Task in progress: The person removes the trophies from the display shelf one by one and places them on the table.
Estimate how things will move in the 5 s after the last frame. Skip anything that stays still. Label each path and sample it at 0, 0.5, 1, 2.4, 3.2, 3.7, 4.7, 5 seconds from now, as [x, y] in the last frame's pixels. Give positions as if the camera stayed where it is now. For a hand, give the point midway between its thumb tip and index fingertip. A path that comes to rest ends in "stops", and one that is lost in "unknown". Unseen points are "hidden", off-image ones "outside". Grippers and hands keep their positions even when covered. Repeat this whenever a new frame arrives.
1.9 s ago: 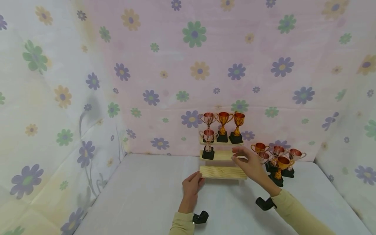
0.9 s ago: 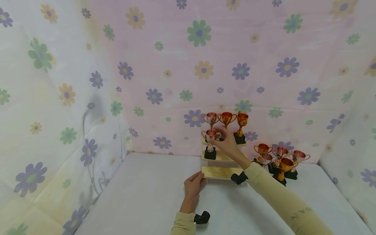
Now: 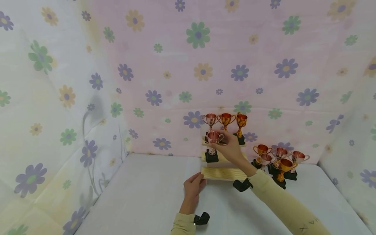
rose-gold trophy: [212, 147] [230, 162] [260, 183] [302, 178] stops
left hand: [198, 173] [198, 174] [198, 174] [198, 174] [199, 173] [199, 174] [196, 129] [201, 122]
right hand: [208, 138] [227, 153] [258, 174] [302, 169] [299, 171] [305, 187] [246, 181] [245, 178]

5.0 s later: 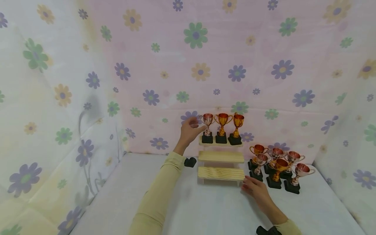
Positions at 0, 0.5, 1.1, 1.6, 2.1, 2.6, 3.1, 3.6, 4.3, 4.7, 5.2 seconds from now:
rose-gold trophy: [207, 128] [208, 128] [206, 128] [192, 134] [185, 147] [187, 151] stops
left hand: [198, 122] [207, 118] [204, 119] [188, 126] [183, 140] [184, 143] [182, 143] [182, 143] [173, 152] [188, 146] [209, 126]

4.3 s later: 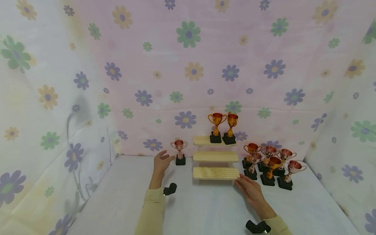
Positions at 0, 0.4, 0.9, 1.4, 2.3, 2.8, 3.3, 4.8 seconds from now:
gold trophy: [216, 128] [216, 128] [216, 128] [216, 128] [201, 146] [176, 160] [168, 159] [164, 154]
left hand: [167, 153] [183, 147] [203, 126] [214, 116] [196, 138] [169, 152] [165, 152] [151, 152]

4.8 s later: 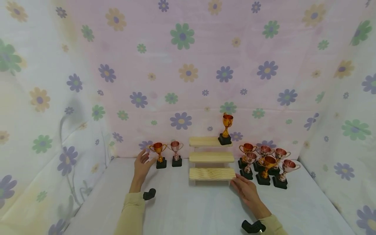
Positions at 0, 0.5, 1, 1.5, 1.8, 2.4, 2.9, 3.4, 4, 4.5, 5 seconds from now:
gold trophy: [226, 129] [226, 129] [226, 129] [226, 129] [226, 129] [225, 129] [225, 131] [225, 141] [198, 162] [164, 171] [148, 164]
left hand: [147, 153] [146, 144] [191, 142] [217, 126] [223, 119] [223, 119] [224, 120] [221, 133] [191, 155] [157, 163] [141, 156]

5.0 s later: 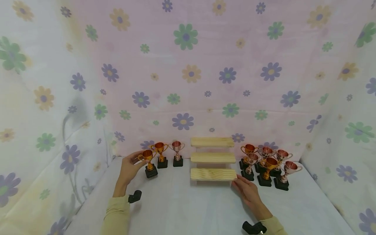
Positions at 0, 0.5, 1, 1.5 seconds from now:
gold trophy: [150, 164] [148, 159] [145, 157] [144, 157]
left hand: [143, 156] [141, 151] [138, 149] [138, 150]

